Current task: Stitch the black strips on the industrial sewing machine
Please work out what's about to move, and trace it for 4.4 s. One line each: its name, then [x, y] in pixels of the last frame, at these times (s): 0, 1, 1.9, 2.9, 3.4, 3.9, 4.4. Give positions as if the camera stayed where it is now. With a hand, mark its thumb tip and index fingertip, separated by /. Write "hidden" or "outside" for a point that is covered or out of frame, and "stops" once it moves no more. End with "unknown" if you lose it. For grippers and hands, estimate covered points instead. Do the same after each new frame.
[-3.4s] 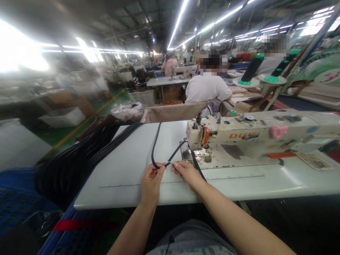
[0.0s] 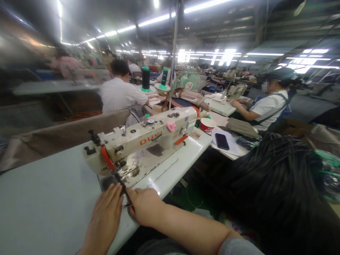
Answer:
black strip: [122, 185] [121, 185] [106, 173] [89, 156] [83, 163] [79, 169] [86, 175]
pink thread snips: [127, 205] [127, 204] [136, 198] [137, 200] [136, 201] [136, 202] [142, 195]
left hand: [122, 200]/[122, 186] [122, 197]/[123, 183] [120, 187]/[120, 177] [112, 167]/[115, 161] [111, 175]/[111, 175] [111, 179]/[114, 179] [122, 184]/[121, 182]
right hand: [128, 207]/[128, 189] [132, 203]/[129, 195] [136, 198]/[129, 195] [137, 198]/[130, 198] [136, 199]/[130, 198] [135, 199]/[130, 199] [136, 195]/[130, 196]

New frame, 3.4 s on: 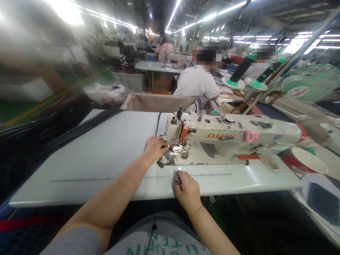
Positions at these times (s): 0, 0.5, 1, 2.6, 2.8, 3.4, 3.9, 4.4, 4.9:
black strip: [158, 127] [154, 130] [157, 137] [168, 180] [167, 179] [168, 179] [170, 178] [172, 183] [171, 180]
black strip: hidden hidden hidden hidden outside [292, 251] [306, 252] outside [312, 253]
pink thread snips: [179, 181] [178, 181] [186, 180] hidden outside [246, 234] [273, 236] [288, 245] [274, 235]
left hand: [167, 147]/[167, 147] [167, 150]/[168, 151] [172, 159]/[172, 157] [174, 172]/[173, 163] [173, 172]/[172, 163] [174, 173]/[174, 163] [173, 172]/[174, 165] [173, 171]/[175, 166] [169, 168]/[173, 164]

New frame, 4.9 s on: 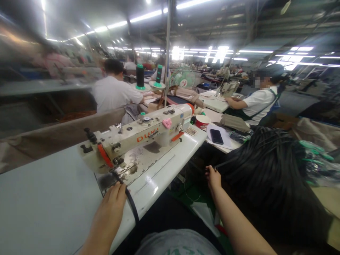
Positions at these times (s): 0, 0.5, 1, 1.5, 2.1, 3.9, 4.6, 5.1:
black strip: [131, 202] [133, 204] [127, 190] [115, 175] [94, 156] [103, 159] [89, 159] [70, 176]
black strip: [222, 165] [217, 163] [179, 156] [150, 180] [144, 183] [124, 183] [121, 184] [119, 181]
pink thread snips: [209, 171] [204, 171] [184, 170] [164, 193] [157, 195] [134, 192] [133, 193] [124, 196]
left hand: [123, 193]/[125, 185] [123, 194]/[124, 184] [122, 193]/[125, 184] [123, 190]/[125, 183] [117, 186]/[121, 181] [108, 163]/[109, 156] [99, 163]/[100, 161] unknown
right hand: [207, 165]/[204, 168] [203, 164]/[200, 168] [178, 168]/[177, 166] [156, 196]/[152, 189] [147, 199]/[146, 192] [129, 194]/[125, 185] [130, 197]/[125, 186] [118, 206]/[120, 203]

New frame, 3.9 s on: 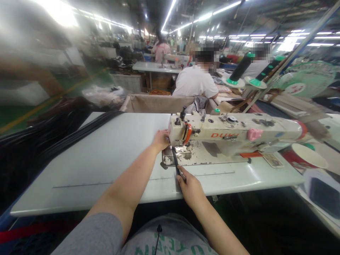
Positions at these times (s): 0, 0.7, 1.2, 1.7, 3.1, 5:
black strip: [169, 135] [163, 129] [152, 135] [138, 142] [127, 140] hidden
black strip: [176, 163] [176, 162] [178, 160] [180, 168] [173, 153] [175, 165]
pink thread snips: [182, 176] [182, 177] [179, 175] [162, 174] hidden [179, 178]
right hand: [179, 175]/[177, 165] [180, 178]/[178, 167] [174, 179]/[175, 177] [160, 169]/[159, 177] [179, 177]/[176, 163] [174, 180]/[174, 179]

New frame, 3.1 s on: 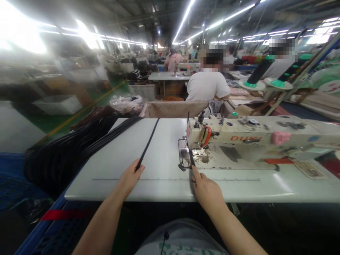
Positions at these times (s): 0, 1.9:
black strip: [191, 156] [194, 168]
right hand: [197, 180]/[193, 167] [192, 183]/[193, 182]

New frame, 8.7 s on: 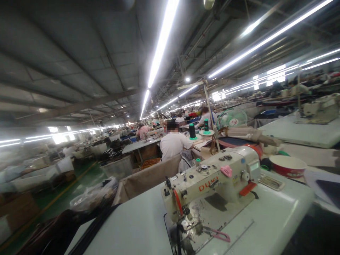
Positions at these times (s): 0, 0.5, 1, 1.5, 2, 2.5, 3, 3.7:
metal bobbin: hidden [207, 206] [203, 167] hidden hidden hidden hidden hidden
metal bobbin with thread: [204, 167] [204, 167] [203, 167] [201, 166] [190, 151] outside outside outside

